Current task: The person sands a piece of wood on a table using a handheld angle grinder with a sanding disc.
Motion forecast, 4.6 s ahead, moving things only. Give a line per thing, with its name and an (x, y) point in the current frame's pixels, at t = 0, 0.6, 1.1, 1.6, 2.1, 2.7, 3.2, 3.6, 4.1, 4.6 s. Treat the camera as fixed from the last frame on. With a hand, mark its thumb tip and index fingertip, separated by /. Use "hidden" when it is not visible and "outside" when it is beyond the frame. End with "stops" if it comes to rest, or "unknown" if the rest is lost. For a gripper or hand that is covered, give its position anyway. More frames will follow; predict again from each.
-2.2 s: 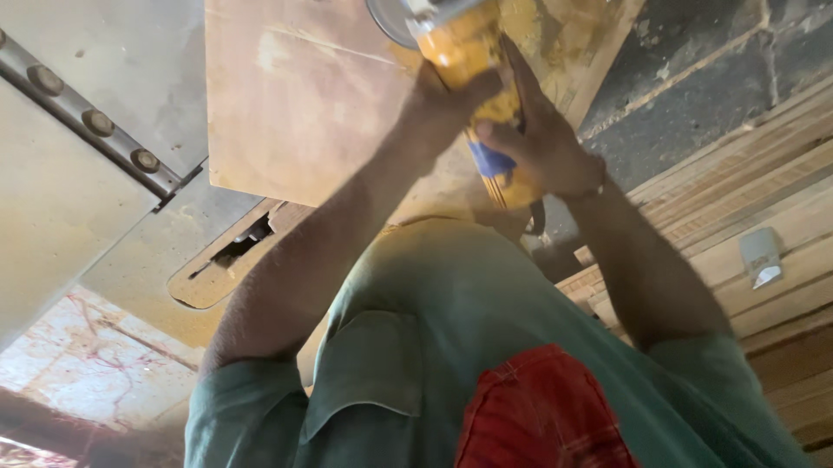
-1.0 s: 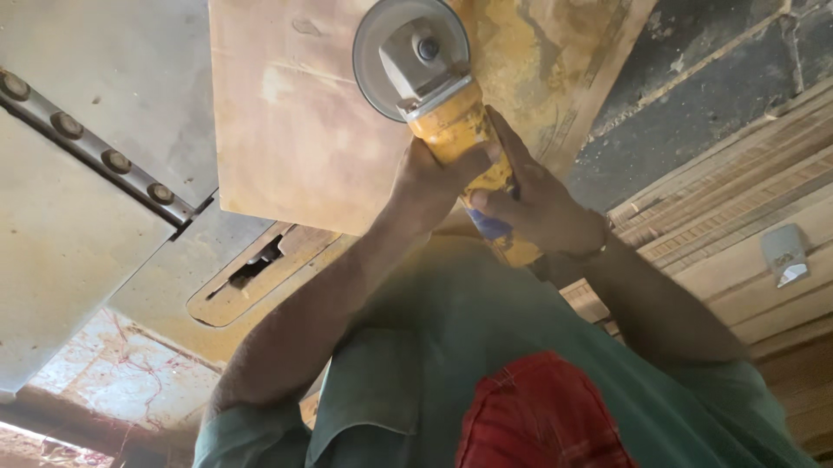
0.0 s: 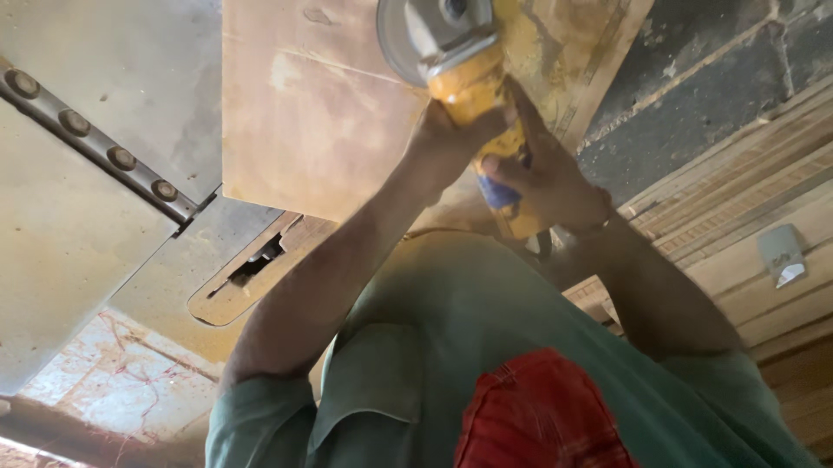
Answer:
yellow angle grinder: (471, 91) (440, 125) (420, 133) (432, 133) (423, 143) (448, 116) (450, 135) (457, 145) (454, 111) (394, 132)
left hand: (506, 114)/(502, 91) (481, 143)/(475, 111) (462, 152)/(453, 130) (472, 148)/(467, 129) (464, 156)/(457, 140) (483, 132)/(482, 116) (489, 151)/(479, 123) (496, 159)/(490, 139) (486, 130)/(473, 101) (424, 141)/(418, 117)
right hand: (485, 164)/(511, 82) (471, 191)/(480, 109) (457, 197)/(460, 109) (462, 194)/(465, 107) (455, 202)/(455, 114) (471, 179)/(483, 91) (477, 193)/(482, 110) (484, 203)/(485, 117) (472, 176)/(479, 89) (419, 187)/(419, 94)

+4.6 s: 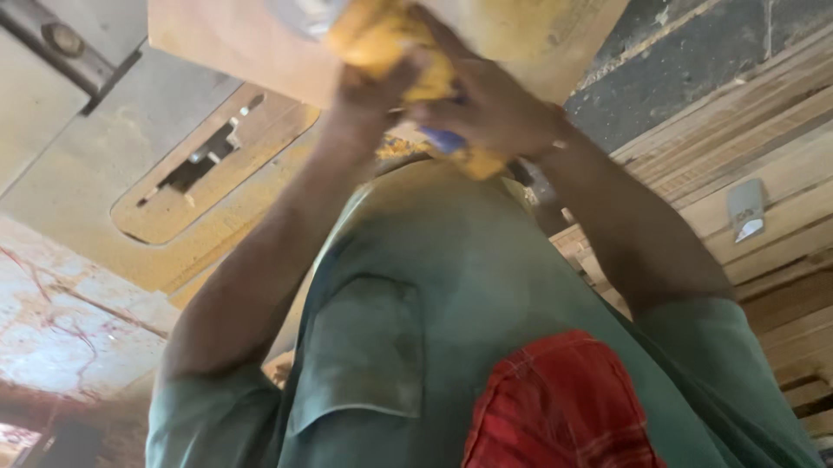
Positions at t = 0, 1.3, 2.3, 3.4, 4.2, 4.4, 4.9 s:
yellow angle grinder: (384, 45) (758, 131) outside (284, 134) (271, 143) (278, 121) (282, 137)
plywood board: (325, 55) (325, 55) (280, 151) (223, 136) stops
left hand: (419, 58)/(411, 34) (442, 144)/(433, 147) (280, 144)/(204, 147) (285, 137)/(291, 96) (269, 143)/(268, 108) (284, 129)/(293, 97) (296, 133)/(294, 105)
right hand: (411, 113)/outside (811, 129)/(750, 103) (730, 6)/outside (352, 170)/(258, 104) (337, 169)/(244, 112) (346, 165)/(277, 89) (349, 167)/(263, 102)

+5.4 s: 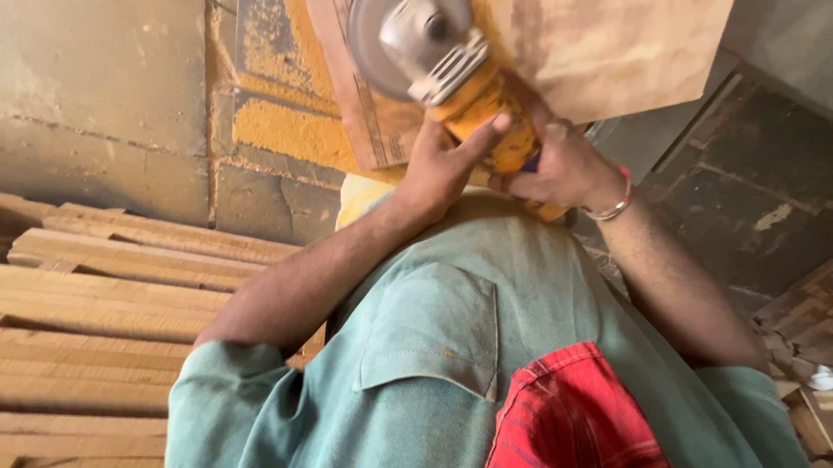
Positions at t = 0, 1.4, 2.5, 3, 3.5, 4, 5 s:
yellow angle grinder: (469, 104) (544, 137) (518, 121) (517, 110) (518, 104) (514, 105) (460, 66)
left hand: (501, 122)/(490, 91) (568, 173)/(562, 143) (544, 153)/(527, 115) (546, 149)/(531, 128) (539, 138)/(524, 120) (540, 140)/(516, 116) (490, 102)/(471, 79)
right hand: (492, 181)/(501, 71) (548, 205)/(582, 103) (529, 192)/(546, 84) (536, 186)/(550, 73) (532, 194)/(543, 90) (530, 187)/(547, 75) (479, 158)/(510, 41)

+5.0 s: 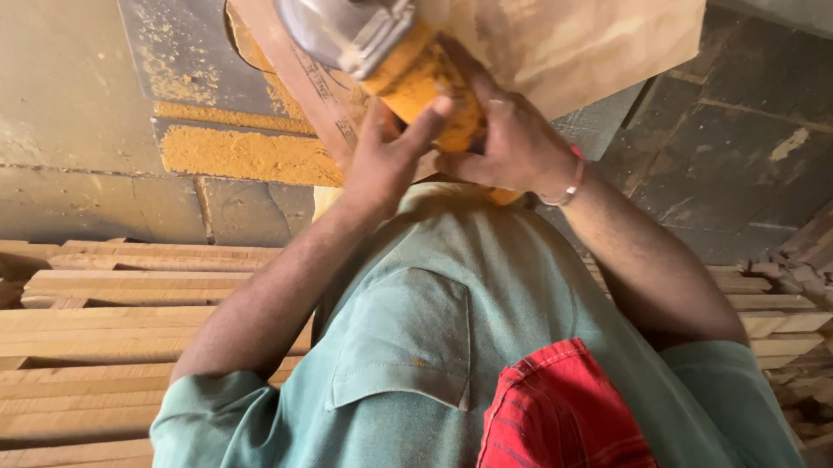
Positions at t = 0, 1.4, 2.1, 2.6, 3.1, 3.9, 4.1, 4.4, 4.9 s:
yellow angle grinder: (406, 72) (501, 118) (459, 73) (432, 87) (440, 45) (439, 82) (467, 90) (463, 101) (503, 80)
left hand: (441, 107)/(424, 81) (532, 159)/(517, 111) (492, 115)/(470, 95) (476, 120)/(477, 103) (463, 81)/(461, 71) (471, 118)/(470, 102) (498, 124)/(489, 100) (496, 134)/(488, 98) (535, 115)/(536, 91)
right hand: (440, 164)/(453, 39) (514, 193)/(531, 81) (471, 165)/(479, 44) (469, 169)/(470, 52) (463, 142)/(472, 34) (465, 162)/(467, 47) (484, 171)/(485, 63) (478, 176)/(484, 64) (510, 157)/(525, 48)

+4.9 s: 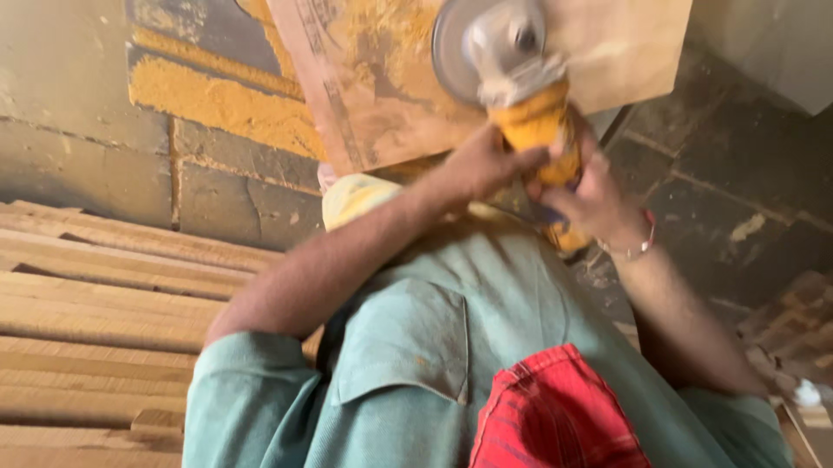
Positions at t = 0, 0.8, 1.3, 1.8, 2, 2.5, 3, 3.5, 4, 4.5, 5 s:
yellow angle grinder: (531, 114) (521, 126) (452, 69) (473, 73) (455, 115) (521, 52) (473, 87) (622, 37) (684, 24) outside outside
left hand: (557, 150)/(556, 129) (544, 150)/(539, 131) (463, 75)/(463, 62) (494, 101)/(490, 86) (489, 141)/(482, 112) (557, 51)/(554, 39) (504, 116)/(495, 83) outside (712, 62)/(697, 37) outside outside
right hand: (531, 184)/(556, 90) (524, 191)/(548, 98) (455, 129)/(465, 28) (483, 149)/(498, 55) (476, 183)/(486, 85) (510, 113)/(544, 16) (483, 164)/(495, 77) outside (663, 97)/(700, 35) (450, 35)/outside outside

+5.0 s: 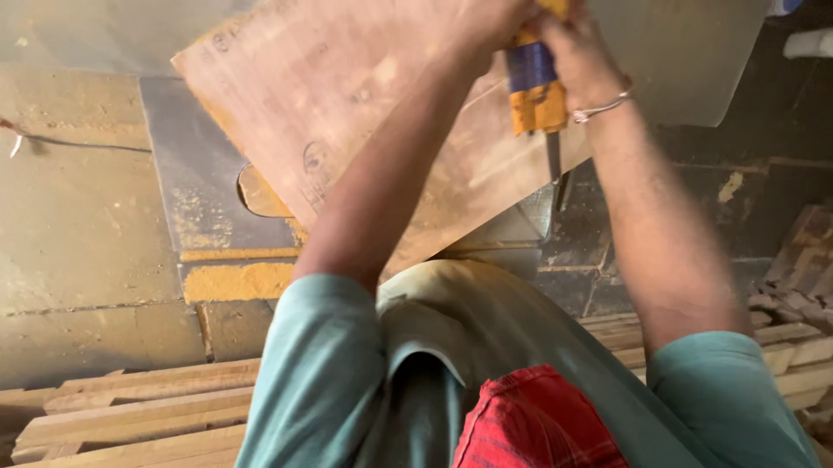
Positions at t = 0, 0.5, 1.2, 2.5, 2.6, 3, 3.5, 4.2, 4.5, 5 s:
yellow angle grinder: (534, 58) (509, 91) (416, 168) (450, 211) (437, 199) (444, 199) (481, 176) (413, 199) (402, 187) (421, 182)
left hand: outside/(538, 5) (514, 95)/(496, 88) (424, 160)/(413, 146) (472, 223)/(457, 201) (461, 214)/(455, 198) (470, 214)/(464, 199) (506, 189)/(501, 175) (440, 201)/(427, 180) (435, 195)/(424, 177) (446, 195)/(436, 180)
right hand: (529, 17)/(525, 1) (509, 57)/(502, 44) (433, 192)/(416, 140) (474, 249)/(456, 189) (471, 238)/(457, 178) (476, 238)/(468, 201) (492, 215)/(484, 174) (443, 232)/(427, 187) (438, 227)/(422, 172) (452, 224)/(440, 180)

